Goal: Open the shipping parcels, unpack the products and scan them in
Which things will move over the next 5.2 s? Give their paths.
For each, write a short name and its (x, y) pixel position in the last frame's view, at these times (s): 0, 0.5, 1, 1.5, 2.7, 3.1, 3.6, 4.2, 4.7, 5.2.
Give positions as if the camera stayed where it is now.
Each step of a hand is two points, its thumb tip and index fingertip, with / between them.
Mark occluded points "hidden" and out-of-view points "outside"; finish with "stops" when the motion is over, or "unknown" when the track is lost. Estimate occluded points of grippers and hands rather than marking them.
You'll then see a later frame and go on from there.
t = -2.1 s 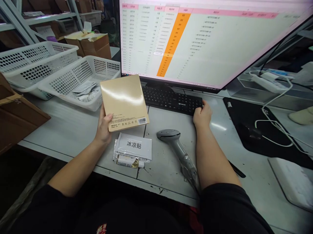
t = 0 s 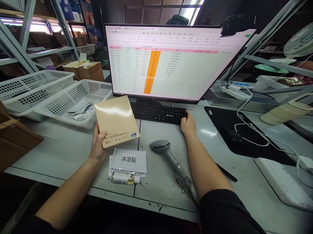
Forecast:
flat gold product box: (117, 121) (116, 119) (112, 119) (114, 119) (78, 158) (70, 155) stops
white foil sachet: (129, 161) (129, 161) (129, 161) (129, 161) (125, 158) (129, 151) (130, 154) stops
left hand: (105, 130)/(103, 118) (106, 129)/(100, 115) (105, 129)/(97, 114) (107, 128)/(97, 115) (60, 161)/(57, 149) (110, 187)/(115, 177) (110, 177)/(116, 169) (122, 183)/(125, 171) (121, 184)/(122, 173) (121, 183)/(124, 174)
right hand: (183, 118)/(185, 111) (184, 119)/(186, 111) (184, 128)/(186, 119) (174, 127)/(170, 120) (142, 171)/(131, 159) (137, 142)/(134, 131) (158, 152)/(167, 135) (194, 133)/(202, 127) (218, 134)/(226, 127) (225, 132)/(228, 128)

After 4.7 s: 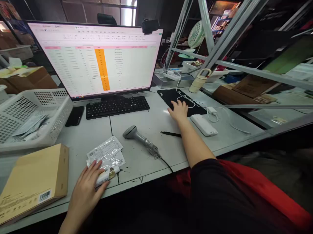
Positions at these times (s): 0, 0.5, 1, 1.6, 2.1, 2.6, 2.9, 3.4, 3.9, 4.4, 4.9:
right hand: (168, 108)/(172, 102) (172, 106)/(174, 102) (174, 106)/(174, 102) stops

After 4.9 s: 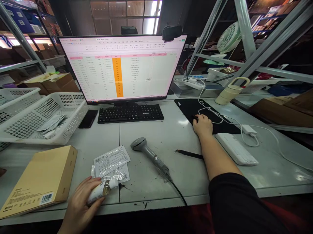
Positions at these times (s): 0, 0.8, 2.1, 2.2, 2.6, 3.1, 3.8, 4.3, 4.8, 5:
small bottle with white cap: (102, 189) (103, 188) (88, 176) (79, 167) (85, 166) (83, 168) (81, 174) (78, 178) (67, 185) (64, 187)
gray handheld barcode scanner: (149, 155) (149, 155) (145, 158) (142, 165) (128, 177) (133, 184) (159, 146) (163, 149) (158, 149) (134, 149)
left hand: (103, 196)/(101, 182) (102, 193)/(102, 182) (73, 172)/(88, 169) (72, 167)/(86, 167) (82, 169)/(90, 167) (80, 172)/(88, 167) (87, 178)/(88, 167) (75, 185)/(87, 174) (62, 190)/(79, 178) (58, 192)/(77, 179)
right hand: (194, 119)/(195, 116) (192, 118)/(194, 116) (130, 170)/(130, 148) (123, 189)/(126, 150) (106, 212)/(114, 160) (114, 226)/(118, 167) (147, 149)/(154, 133) (182, 121)/(184, 116) (143, 153)/(150, 133) (120, 160)/(126, 133)

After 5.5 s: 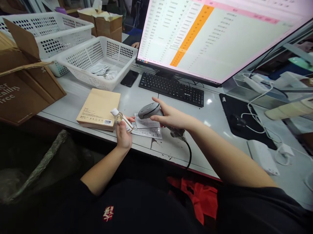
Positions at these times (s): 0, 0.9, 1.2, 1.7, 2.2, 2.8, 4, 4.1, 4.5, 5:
gray handheld barcode scanner: (156, 114) (193, 119) (200, 123) stops
black computer mouse: (238, 122) (238, 122) (238, 122) (238, 119) (240, 119) (241, 110) (239, 120) stops
left hand: (121, 120)/(129, 120) (126, 121)/(129, 120) (129, 120)/(129, 120) (130, 118)/(128, 119) stops
right hand: (150, 119)/(153, 98) (187, 112)/(194, 105) (225, 106)/(227, 103) (238, 117)/(240, 115) (239, 117)/(240, 116) (238, 113)/(244, 109) (239, 117)/(240, 115) stops

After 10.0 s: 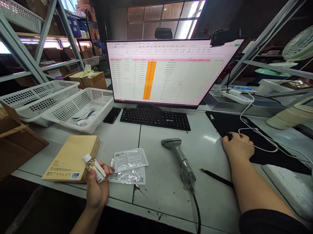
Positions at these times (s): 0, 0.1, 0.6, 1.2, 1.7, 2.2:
white foil sachet: (128, 176) (128, 176) (128, 176) (128, 176) (119, 181) (122, 176)
small bottle with white cap: (95, 168) (95, 168) (110, 166) (135, 152) (129, 174) (126, 173)
left hand: (92, 167)/(100, 165) (92, 166)/(101, 165) (110, 173)/(115, 167) (97, 169)/(97, 156) (110, 163)/(112, 156) (99, 166)/(103, 158)
right hand: (226, 134)/(229, 133) (225, 134)/(230, 133) (180, 127)/(178, 116) (128, 163)/(132, 158) (128, 183)/(126, 169) (131, 174)/(124, 168)

